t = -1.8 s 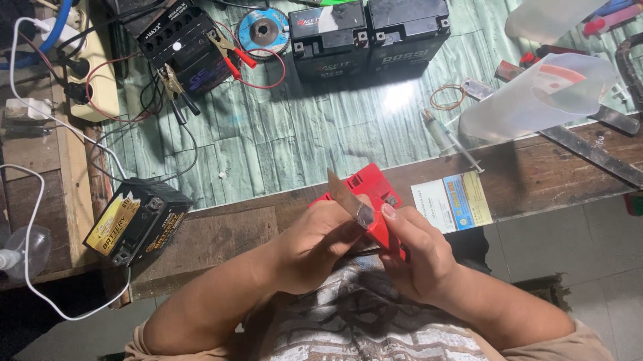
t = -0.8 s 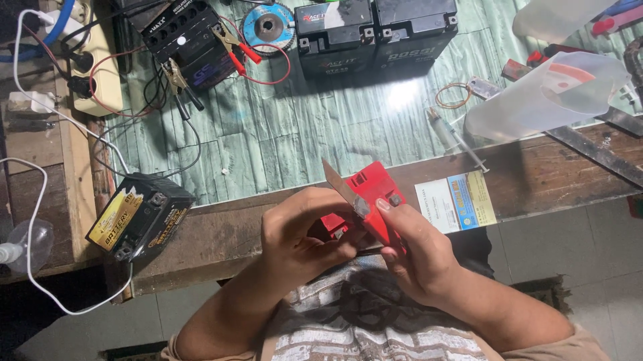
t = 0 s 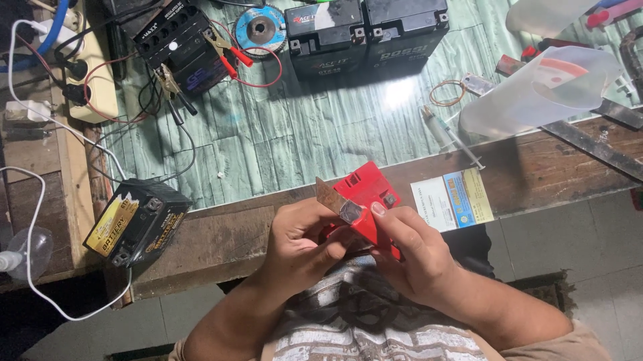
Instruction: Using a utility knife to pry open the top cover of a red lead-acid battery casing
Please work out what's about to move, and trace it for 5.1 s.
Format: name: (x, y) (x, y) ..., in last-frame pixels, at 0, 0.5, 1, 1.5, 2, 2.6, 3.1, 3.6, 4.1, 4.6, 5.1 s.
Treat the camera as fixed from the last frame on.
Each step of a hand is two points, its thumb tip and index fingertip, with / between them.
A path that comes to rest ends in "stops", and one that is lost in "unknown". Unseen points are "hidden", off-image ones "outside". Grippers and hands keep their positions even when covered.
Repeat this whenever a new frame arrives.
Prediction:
red utility knife: (368, 227) (368, 228) (367, 222) (378, 241) (377, 210) (368, 192) (359, 179) (365, 186) (372, 182) (440, 186) (449, 234)
red-topped lead-acid battery: (361, 195) (361, 195) (361, 195) (361, 195) (361, 195) (361, 195) (361, 195) (361, 195) (361, 195) (350, 202) (354, 204)
left hand: (343, 243)/(347, 233) (362, 246)/(361, 244) (342, 245)/(354, 228) (342, 249)/(359, 230) (352, 246)/(359, 234) (345, 233)/(344, 213) (354, 213)/(335, 190) (361, 219)/(349, 201) (363, 215)/(359, 196) (365, 253)/(323, 171) (363, 240)/(333, 192)
right hand: (376, 252)/(379, 215) (377, 248)/(381, 211) (385, 264)/(358, 197) (394, 289)/(394, 255) (385, 202)/(362, 128) (359, 174)/(329, 171) (377, 233)/(379, 234) (380, 238)/(388, 246) (383, 236)/(382, 240) (443, 215)/(445, 177) (472, 255)/(453, 217)

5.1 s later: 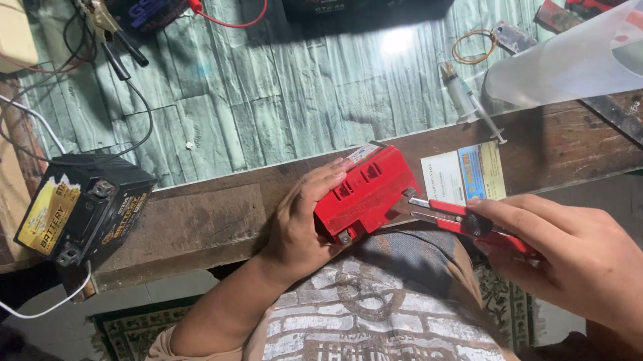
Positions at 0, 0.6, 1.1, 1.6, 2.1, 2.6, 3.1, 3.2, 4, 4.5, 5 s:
red utility knife: (470, 224) (468, 229) (465, 228) (465, 231) (462, 235) (462, 238) (452, 229) (448, 223) (448, 219) (467, 217) (462, 212)
left hand: (372, 231)/(339, 176) (375, 235)/(343, 181) (372, 238)/(342, 182) (378, 235)/(347, 192) (374, 238)/(346, 192) (376, 238)/(349, 196) (370, 229)/(342, 188) (379, 230)/(333, 180) (377, 225)/(331, 175) stops
right hand: (494, 247)/(477, 206) (486, 254)/(474, 212) (490, 255)/(471, 209) (472, 255)/(470, 221) (468, 258)/(466, 224) (463, 259)/(464, 225) (457, 251)/(474, 236) (457, 249)/(469, 222) (455, 247)/(458, 211) (473, 240)/(472, 203) (469, 237)/(468, 197)

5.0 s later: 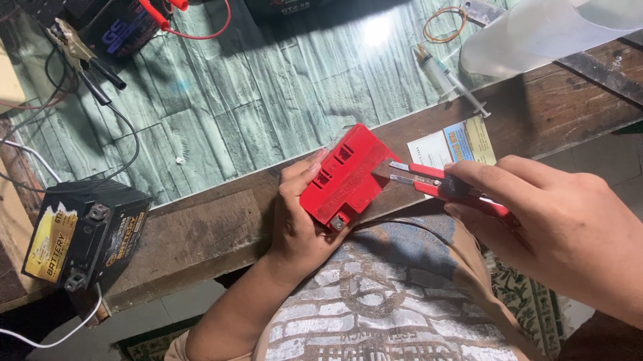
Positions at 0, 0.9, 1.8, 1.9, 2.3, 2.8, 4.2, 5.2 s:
red utility knife: (449, 188) (442, 184) (425, 183) (426, 182) (436, 178) (420, 180) (409, 192) (450, 184)
left hand: (369, 211)/(314, 166) (367, 213)/(315, 168) (364, 211)/(311, 163) (362, 212)/(310, 163) (361, 209)/(310, 163) (362, 212)/(311, 163) (364, 209)/(310, 162) (351, 226)/(316, 167)
right hand: (459, 212)/(452, 172) (454, 206)/(449, 174) (430, 205)/(435, 169) (431, 204)/(436, 168) (450, 204)/(442, 164) (445, 203)/(421, 168) (435, 213)/(404, 172) (482, 209)/(452, 177)

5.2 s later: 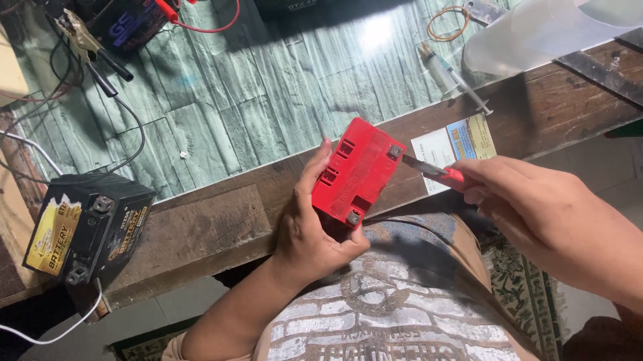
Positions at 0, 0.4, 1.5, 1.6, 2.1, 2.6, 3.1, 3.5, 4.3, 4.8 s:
red utility knife: (454, 178) (447, 185) (432, 189) (432, 188) (430, 197) (432, 203) (434, 194) (435, 194) (438, 187) (435, 193)
red-topped lead-acid battery: (357, 172) (366, 179) (373, 186) stops
left hand: (356, 219)/(323, 160) (394, 234)/(331, 161) (399, 235)/(333, 134) (399, 233)/(334, 134) (397, 226)/(328, 134) (400, 228)/(328, 134) (401, 225)/(330, 133) stops
right hand: (486, 203)/(456, 172) (461, 215)/(433, 162) (443, 214)/(424, 173) (443, 217)/(421, 171) (476, 222)/(424, 179) (461, 226)/(423, 187) (488, 222)/(424, 170) (496, 219)/(432, 171) (504, 209)/(423, 161) (520, 210)/(423, 175)

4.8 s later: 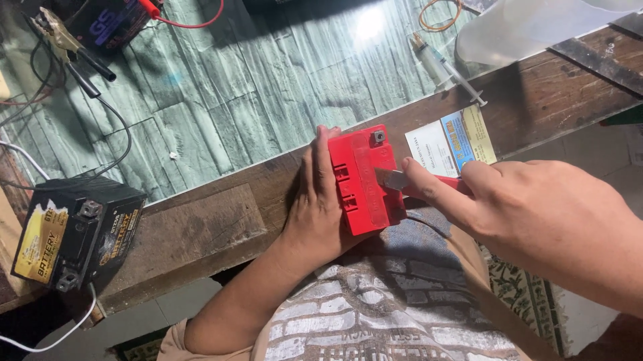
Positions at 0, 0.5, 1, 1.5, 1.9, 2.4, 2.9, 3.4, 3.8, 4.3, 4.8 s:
red utility knife: (430, 187) (437, 208) (475, 171) (477, 140) (457, 149) (416, 168) (408, 186) (404, 184) (400, 182) (395, 183) (406, 170)
red-topped lead-acid battery: (365, 180) (365, 179) (361, 178) (349, 171) (328, 166) (323, 164) (325, 163) stops
left hand: (394, 218)/(318, 131) (394, 217)/(321, 132) (383, 226)/(323, 137) (335, 213)/(303, 153) (265, 185)/(229, 158) (363, 187)/(258, 136) (363, 210)/(256, 123) (375, 204)/(259, 126) (375, 207)/(259, 127) (374, 207)/(258, 133) (376, 208)/(260, 128)
right hand: (516, 201)/(417, 169) (498, 230)/(425, 184) (484, 203)/(487, 152) (476, 160)/(468, 120) (458, 166)/(450, 130) (441, 187)/(427, 151) (442, 197)/(408, 165) (446, 183)/(402, 163) (455, 172)/(402, 159) (425, 179)/(404, 170) (426, 178)/(398, 151)

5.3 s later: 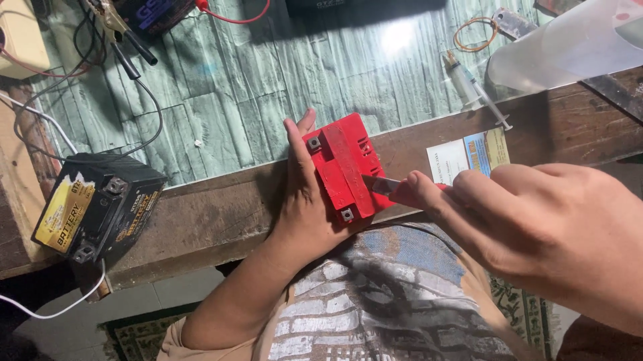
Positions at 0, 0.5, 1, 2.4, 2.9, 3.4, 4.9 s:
red utility knife: (417, 193) (424, 179) (427, 189) (423, 178) (422, 182) (419, 183) (425, 170)
right hand: (483, 194)/(421, 173) (442, 191)/(419, 159) (459, 202)/(424, 166) (434, 189)/(416, 158) (480, 183)/(425, 154) (474, 192)/(423, 157) (459, 186)/(431, 147)

